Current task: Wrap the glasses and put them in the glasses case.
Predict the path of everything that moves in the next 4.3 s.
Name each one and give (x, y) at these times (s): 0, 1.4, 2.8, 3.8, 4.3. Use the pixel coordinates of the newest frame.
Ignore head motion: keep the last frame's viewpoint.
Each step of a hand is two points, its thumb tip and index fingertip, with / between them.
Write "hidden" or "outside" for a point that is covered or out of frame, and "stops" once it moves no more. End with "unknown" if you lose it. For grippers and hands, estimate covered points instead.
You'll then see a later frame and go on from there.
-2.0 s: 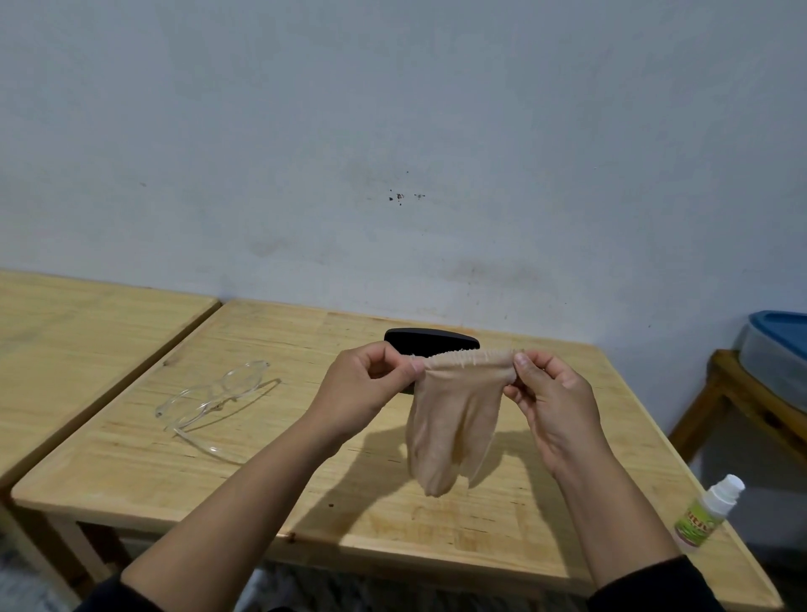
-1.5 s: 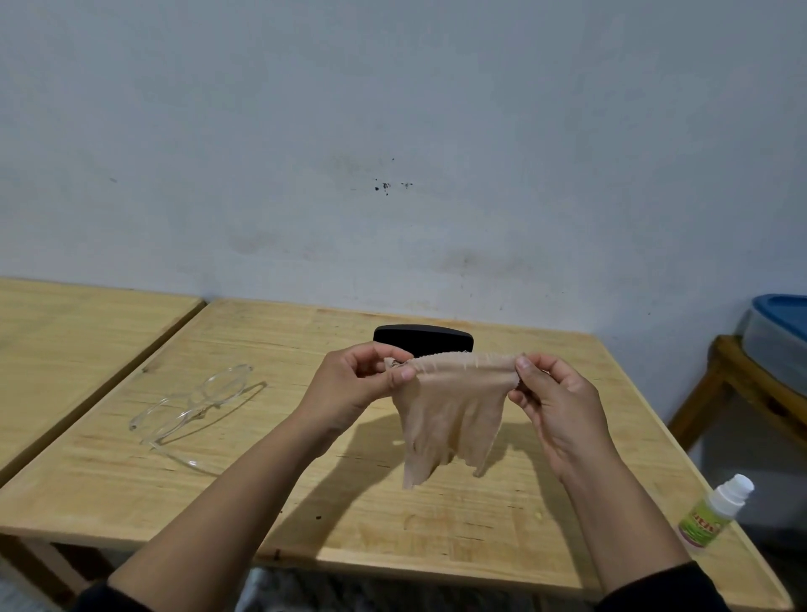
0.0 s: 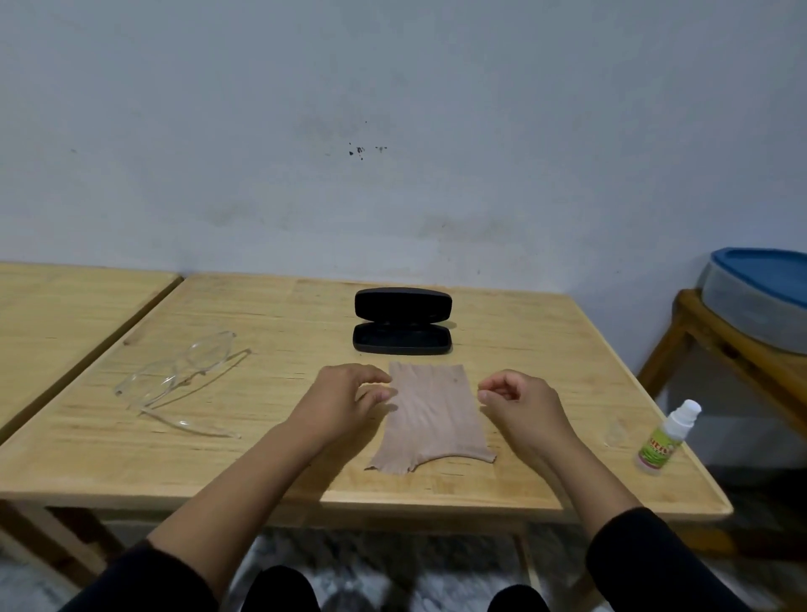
clear-framed glasses: (177, 372) (177, 372) (209, 354) (431, 400) (434, 405)
left hand: (390, 385)/(391, 371) (417, 452)/(406, 425) (137, 359)/(143, 337) (380, 369)/(394, 365) (384, 376)/(397, 368)
right hand: (481, 390)/(477, 387) (466, 470)/(460, 458) (264, 319)/(254, 313) (489, 377)/(488, 372) (494, 383)/(491, 375)

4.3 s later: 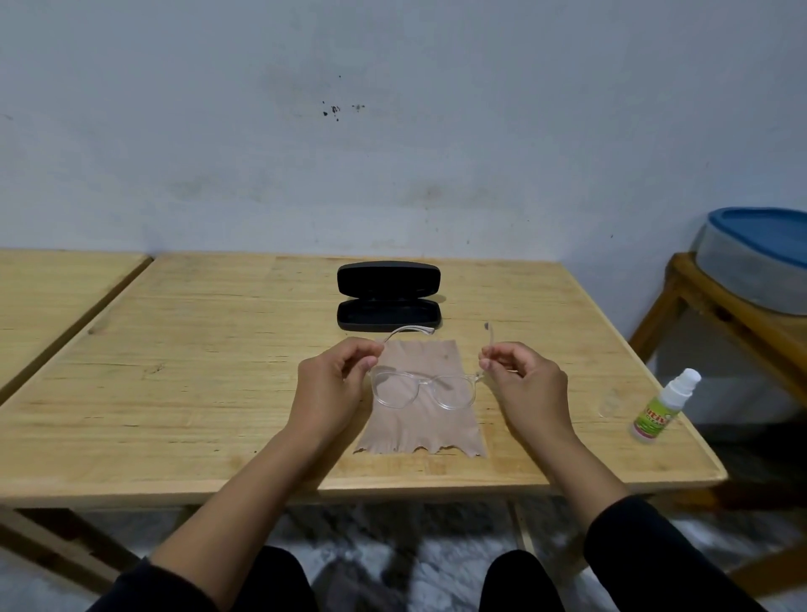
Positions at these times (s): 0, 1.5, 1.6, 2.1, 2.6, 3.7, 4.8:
beige cleaning cloth: (422, 404) (421, 377) (421, 374) (420, 373) (424, 374) (425, 387) (424, 386)
clear-framed glasses: (424, 384) (424, 367) stops
left hand: (370, 356)/(383, 347) (370, 361)/(378, 370) (372, 360)/(381, 371) (367, 364)/(373, 364) (379, 336)/(378, 336) (350, 319)/(368, 327) (374, 390)/(380, 385)
right hand: (486, 358)/(482, 350) (478, 373)/(470, 377) (475, 370)/(469, 371) (471, 374)/(471, 370) (457, 342)/(455, 333) (490, 337)/(477, 338) (473, 392)/(465, 385)

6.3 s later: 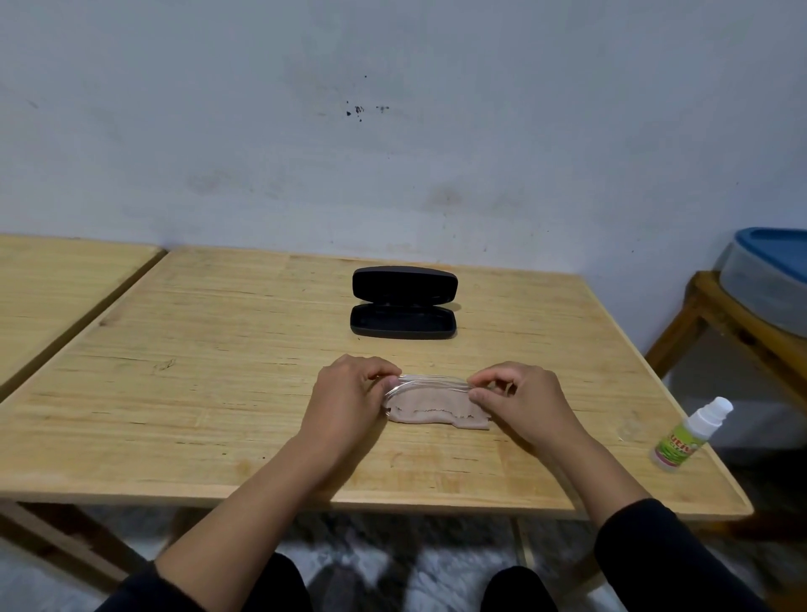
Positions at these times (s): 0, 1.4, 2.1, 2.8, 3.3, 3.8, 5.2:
beige cleaning cloth: (436, 404) (402, 322) (405, 321) (405, 321) (405, 321) (405, 321) hidden
clear-framed glasses: (434, 390) (400, 312) (404, 312) (404, 312) (404, 312) (404, 312) hidden
black glasses case: (403, 303) (403, 303) (406, 304) (406, 306) (406, 308) (406, 310) (403, 261)
left hand: (393, 374)/(401, 368) (363, 300)/(373, 299) (370, 318)/(354, 274) (375, 336)/(356, 274) (373, 340)/(358, 281) (373, 338)/(357, 286) (369, 267)/(362, 246)
right hand: (469, 392)/(466, 380) (433, 307)/(431, 303) (463, 287)/(464, 274) (459, 287)/(458, 284) (461, 295)/(458, 289) (462, 301)/(460, 293) (443, 272)/(452, 258)

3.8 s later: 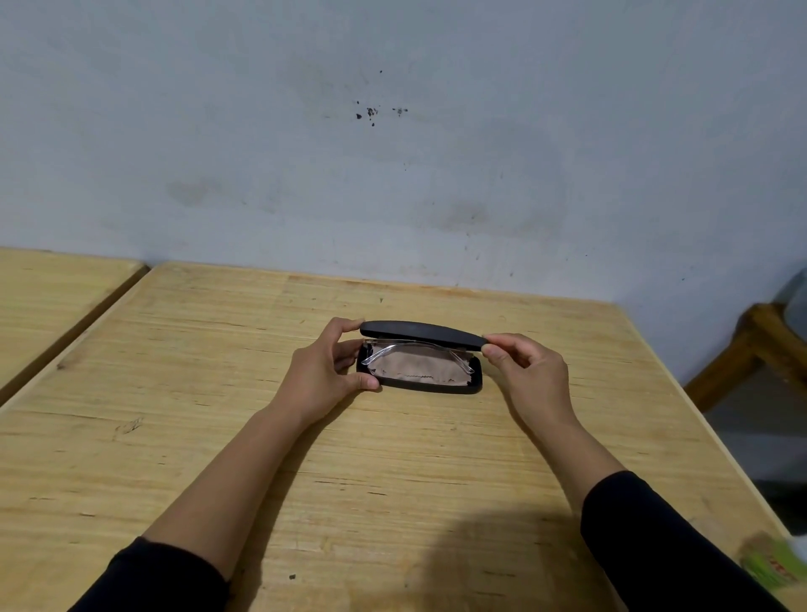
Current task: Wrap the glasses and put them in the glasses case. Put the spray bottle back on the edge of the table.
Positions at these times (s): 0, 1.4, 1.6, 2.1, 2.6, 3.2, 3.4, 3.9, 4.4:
black glasses case: (421, 352) (417, 290) (410, 283) stops
small spray bottle with green label: (777, 563) (777, 563) (777, 563) (777, 563) (777, 563) (777, 563) (777, 563) (777, 563) (786, 544)
clear plastic bottle cap: (692, 513) (692, 513) (692, 513) (692, 513) (692, 513) (692, 513) (692, 513) (692, 513) (697, 492)
left hand: (381, 386)/(364, 322) (378, 297)/(370, 271) (373, 290)/(366, 267) (375, 291)/(366, 266) (386, 293)/(375, 269) (628, 310)/(573, 262) (741, 416)/(678, 348) (698, 546)/(670, 484) (735, 505)/(740, 482)
right hand: (487, 345)/(485, 334) (463, 304)/(474, 286) (454, 291)/(465, 275) (449, 299)/(459, 275) (474, 330)/(494, 301) (748, 357)/(780, 293) outside outside (777, 556)/outside

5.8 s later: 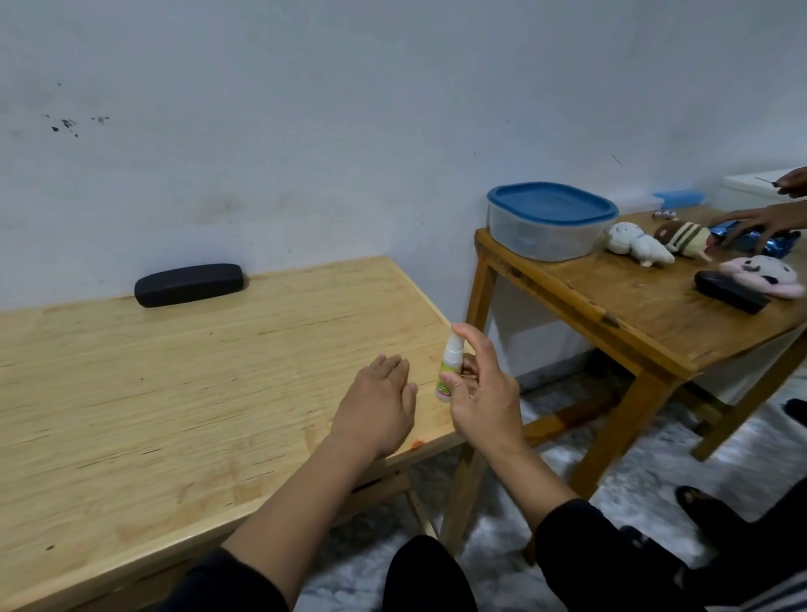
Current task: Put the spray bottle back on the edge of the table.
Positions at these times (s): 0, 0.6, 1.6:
small spray bottle with green label: (450, 367) (325, 289) (255, 250)
clear plastic bottle cap: (455, 341) (323, 262) (249, 229)
left hand: (414, 377)/(405, 350) (230, 331)/(221, 325) (209, 327)/(194, 312)
right hand: (444, 374)/(449, 322) (323, 298)/(321, 249) (255, 255)/(248, 216)

